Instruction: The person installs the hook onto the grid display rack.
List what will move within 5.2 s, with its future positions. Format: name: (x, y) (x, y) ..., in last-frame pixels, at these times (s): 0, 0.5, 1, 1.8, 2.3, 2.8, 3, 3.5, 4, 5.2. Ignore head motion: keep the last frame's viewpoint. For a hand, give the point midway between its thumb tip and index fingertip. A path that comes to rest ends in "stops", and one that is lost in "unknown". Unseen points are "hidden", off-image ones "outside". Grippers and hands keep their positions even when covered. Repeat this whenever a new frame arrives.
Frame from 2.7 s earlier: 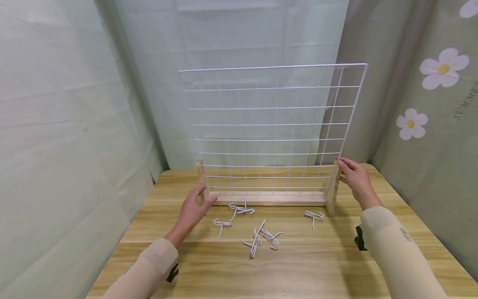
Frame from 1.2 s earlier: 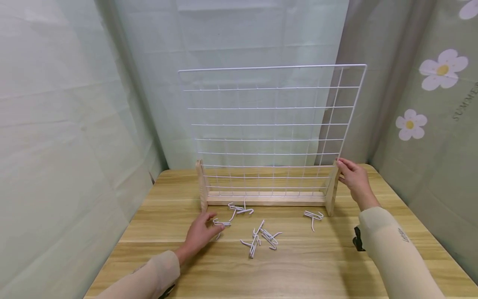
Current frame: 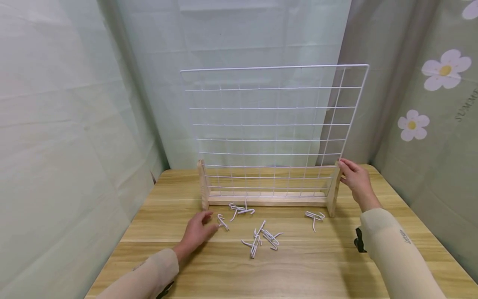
white wire hook: (223, 223) (223, 223) (223, 223) (223, 223) (223, 222) (221, 220) (221, 218) (217, 210) (217, 204) (216, 177)
left hand: (207, 220) (210, 223) (212, 226) (214, 227) (214, 227) (212, 224) (211, 222) (207, 215) (209, 206) (208, 179)

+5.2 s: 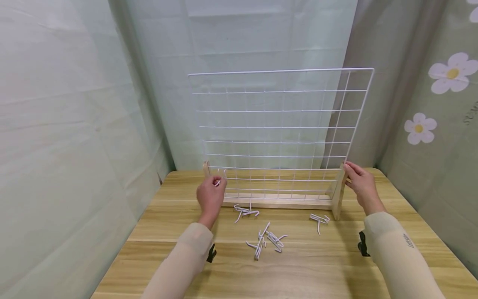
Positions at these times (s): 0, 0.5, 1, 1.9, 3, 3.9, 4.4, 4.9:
left hand: (213, 180) (213, 175) (216, 174) (219, 175) (218, 181) (219, 191) (224, 196) (226, 202)

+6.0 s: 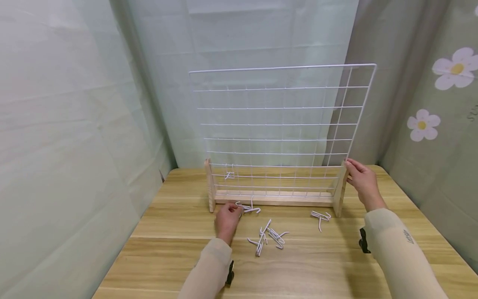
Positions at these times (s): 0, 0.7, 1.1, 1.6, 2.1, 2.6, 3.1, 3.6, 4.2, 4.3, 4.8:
white wire hook: (243, 207) (243, 207) (242, 206) (242, 206) (242, 206) (239, 206) (238, 205) (237, 199) (239, 196) (240, 196) (242, 193)
left hand: (232, 209) (233, 211) (232, 210) (233, 210) (233, 211) (230, 209) (228, 207) (229, 201) (232, 199) (232, 199) (234, 195)

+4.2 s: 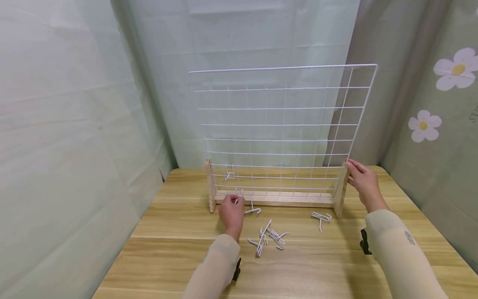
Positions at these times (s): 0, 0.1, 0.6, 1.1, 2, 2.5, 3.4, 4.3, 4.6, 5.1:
white wire hook: (239, 197) (240, 196) (242, 194) (244, 188) (244, 178) (244, 173) stops
left hand: (232, 199) (233, 199) (235, 195) (237, 188) (237, 181) (237, 174) (238, 175) (239, 179) (235, 182) (232, 190)

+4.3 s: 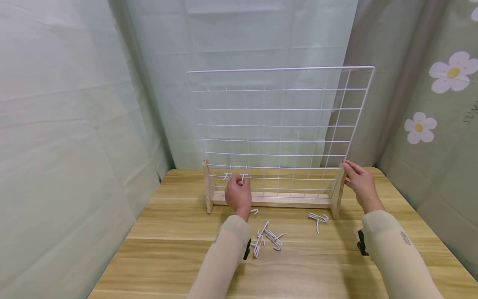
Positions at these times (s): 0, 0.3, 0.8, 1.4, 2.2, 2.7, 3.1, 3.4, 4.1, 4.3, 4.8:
left hand: (236, 180) (233, 183) (230, 191) (229, 198) (236, 204) (239, 206) (239, 209) stops

